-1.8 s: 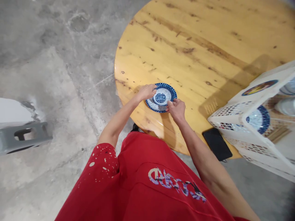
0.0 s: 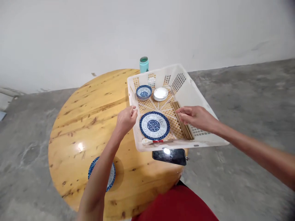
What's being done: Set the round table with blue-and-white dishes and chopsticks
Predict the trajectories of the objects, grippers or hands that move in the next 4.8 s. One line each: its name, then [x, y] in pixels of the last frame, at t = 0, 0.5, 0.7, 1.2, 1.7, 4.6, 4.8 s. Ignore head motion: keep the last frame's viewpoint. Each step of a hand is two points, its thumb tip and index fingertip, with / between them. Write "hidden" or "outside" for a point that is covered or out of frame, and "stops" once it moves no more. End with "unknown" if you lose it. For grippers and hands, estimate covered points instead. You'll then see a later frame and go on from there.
small white dish: [160, 93] [160, 93] [161, 93] [163, 91] [160, 100] [97, 216] outside
pair of wooden chopsticks: hidden hidden hidden hidden [175, 94] [136, 176] [129, 176]
left hand: [135, 111]/[136, 110] [157, 98]/[157, 102] [159, 97]/[158, 101] [157, 96]/[159, 102] [156, 103]/[157, 106] outside outside
right hand: [179, 115]/[175, 116] [172, 93]/[171, 97] [167, 93]/[168, 95] [170, 91]/[170, 93] [174, 96]/[173, 102] [126, 177]/[132, 174] [121, 179]/[126, 176]

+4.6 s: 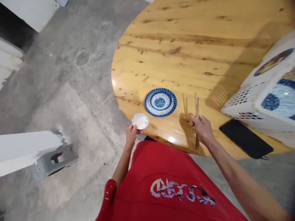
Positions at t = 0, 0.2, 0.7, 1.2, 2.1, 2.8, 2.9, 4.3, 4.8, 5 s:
blue-and-white patterned bowl: [160, 101] [160, 101] [160, 101] [159, 97] [158, 98] [155, 97] stops
blue-and-white patterned plate: [160, 103] [160, 103] [159, 101] [158, 99] [157, 100] [154, 98] stops
small white dish: [140, 121] [131, 119] [130, 103] [121, 90] [133, 89] [148, 95] [148, 96] [152, 114] [155, 114] [158, 112]
pair of wooden chopsticks: [197, 122] [187, 117] [178, 111] [174, 112] [172, 112] [171, 109] [171, 109] [167, 109] [168, 108] [169, 107]
left hand: [138, 124]/[138, 126] [130, 123]/[131, 124] [128, 108]/[129, 109] [118, 96]/[120, 97] [130, 93]/[131, 95] [144, 98]/[145, 101] [144, 98]/[145, 102] [150, 117]/[147, 120] [152, 117]/[150, 120] [155, 115]/[152, 118]
right hand: [186, 115]/[190, 119] [178, 113]/[179, 116] [170, 107]/[170, 114] [169, 106]/[167, 111] [166, 107]/[164, 112] [166, 107]/[164, 111] [166, 107]/[164, 111] [159, 106]/[162, 113] unknown

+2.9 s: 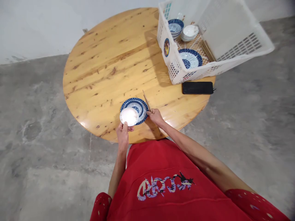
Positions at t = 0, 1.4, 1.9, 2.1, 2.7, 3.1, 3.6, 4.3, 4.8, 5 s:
small white dish: [129, 117] [147, 126] [149, 124] [149, 122] [155, 106] [154, 104] stops
pair of wooden chopsticks: [150, 110] [149, 112] [148, 111] [148, 110] [175, 115] [169, 109] [167, 100] [159, 112] stops
left hand: [127, 121]/[129, 122] [144, 129]/[144, 133] [145, 127]/[146, 131] [146, 124]/[146, 129] [154, 111]/[155, 112] [154, 108]/[156, 109] [156, 110]/[159, 114] [156, 102]/[161, 106] [156, 105]/[158, 111] [155, 106]/[157, 112]

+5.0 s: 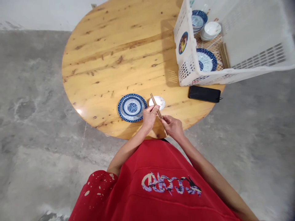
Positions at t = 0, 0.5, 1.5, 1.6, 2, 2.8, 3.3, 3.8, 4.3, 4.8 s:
pair of wooden chopsticks: [159, 114] [159, 110] [156, 104] [156, 103] [157, 105] [157, 105] [157, 104] [158, 104] [155, 104] [154, 102]
left hand: [158, 105]/[159, 111] [157, 104]/[157, 108] [142, 112]/[144, 111] [142, 112]/[144, 111] [141, 114]/[145, 113] [142, 114]/[145, 113] [140, 115]/[144, 114] [136, 115]/[141, 115] stops
right hand: [160, 119]/[159, 119] [160, 116]/[161, 117] [157, 107]/[159, 108] [157, 107]/[159, 108] [156, 108]/[159, 109] [156, 107]/[160, 108] [156, 107]/[159, 107] [164, 103]/[163, 103] [162, 106]/[159, 105] [165, 104]/[163, 103]

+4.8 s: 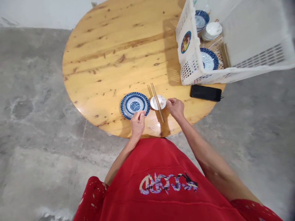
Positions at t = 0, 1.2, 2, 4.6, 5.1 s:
blue-and-white patterned plate: [206, 61] [206, 61] [206, 61] [206, 58] [214, 50]
left hand: [142, 114]/[146, 114] [155, 110]/[157, 112] [196, 104]/[192, 106] unknown
right hand: [167, 103]/[165, 102] [162, 106]/[160, 106] [205, 113]/[197, 113] [212, 66]/[215, 68] [219, 59]/[226, 58]

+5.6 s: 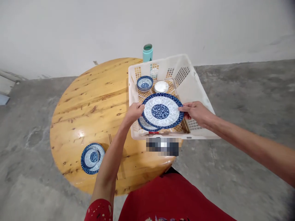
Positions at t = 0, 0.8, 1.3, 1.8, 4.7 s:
blue-and-white patterned plate: [161, 111] [159, 116] [160, 116] [156, 118] [140, 127]
blue-and-white patterned bowl: [145, 83] [145, 83] [145, 83] [145, 83] [123, 100]
left hand: [144, 106]/[144, 112] [146, 118]/[148, 121] unknown
right hand: [171, 107]/[181, 113] [170, 113]/[180, 116] [171, 113]/[180, 118] [166, 117]/[173, 119] unknown

